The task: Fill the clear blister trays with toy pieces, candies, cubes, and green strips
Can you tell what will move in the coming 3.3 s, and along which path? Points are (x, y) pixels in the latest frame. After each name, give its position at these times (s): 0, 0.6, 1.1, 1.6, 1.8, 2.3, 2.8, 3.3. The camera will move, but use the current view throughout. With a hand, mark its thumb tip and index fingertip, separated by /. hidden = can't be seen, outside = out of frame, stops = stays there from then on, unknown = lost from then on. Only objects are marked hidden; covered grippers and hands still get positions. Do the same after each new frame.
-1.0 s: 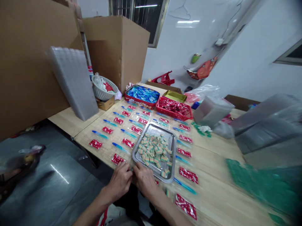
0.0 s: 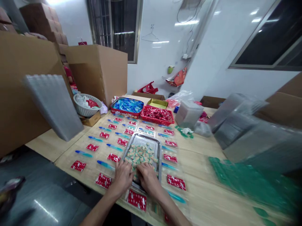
stack of green and tan strips: hidden (135, 170) (137, 172) (139, 173) (140, 177) (139, 178) (145, 178) (142, 181)
left hand: (132, 171)/(132, 172) (130, 174)/(133, 175) (127, 171)/(130, 171) (135, 179)/(139, 177) (135, 181)/(140, 180) (135, 181)/(139, 181) (138, 182)/(143, 182) (137, 183)/(143, 183)
right hand: (141, 173)/(137, 175) (141, 177)/(137, 177) (143, 176)/(139, 176) (144, 179)/(140, 179) (146, 183)/(142, 181) (151, 179)/(146, 178) (151, 178)/(146, 180) (147, 181)/(140, 182)

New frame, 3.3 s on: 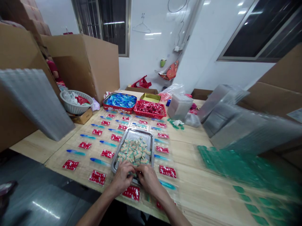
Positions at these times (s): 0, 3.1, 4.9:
stack of green and tan strips: (135, 173) (154, 120) (153, 124)
left hand: (130, 176)/(136, 176) (127, 152)/(128, 152) unknown
right hand: (140, 173)/(133, 175) (156, 123)/(154, 124) (136, 163)/(137, 160)

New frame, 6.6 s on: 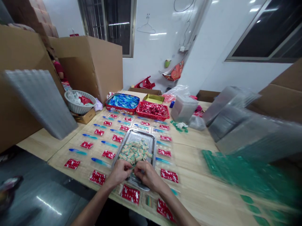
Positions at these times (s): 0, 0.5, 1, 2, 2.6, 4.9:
stack of green and tan strips: (133, 168) (133, 169) (133, 170) (134, 171) (134, 173) (140, 119)
left hand: (131, 171)/(133, 173) (130, 173)/(134, 174) (131, 174)/(134, 172) (131, 174)/(136, 173) (133, 178)/(137, 173) (126, 159)/(127, 158)
right hand: (139, 173)/(136, 177) (137, 170)/(135, 174) (146, 177)/(144, 178) (142, 176)/(140, 180) (138, 174)/(138, 175) (140, 121)/(139, 121)

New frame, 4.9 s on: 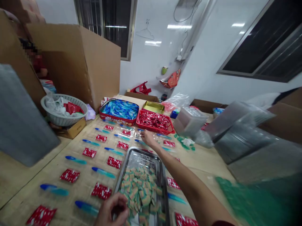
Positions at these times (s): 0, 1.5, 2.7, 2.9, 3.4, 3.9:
left hand: (129, 211)/(128, 204) (136, 206)/(136, 205) outside outside outside outside
right hand: (142, 137)/(140, 137) (150, 207)/(147, 205) outside outside outside outside

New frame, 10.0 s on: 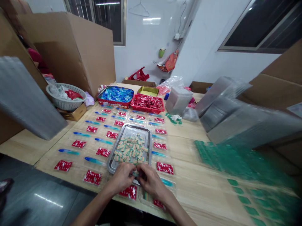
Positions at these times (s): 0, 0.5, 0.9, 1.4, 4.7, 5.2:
stack of green and tan strips: (136, 173) (136, 172) (136, 173) (136, 173) hidden (100, 107)

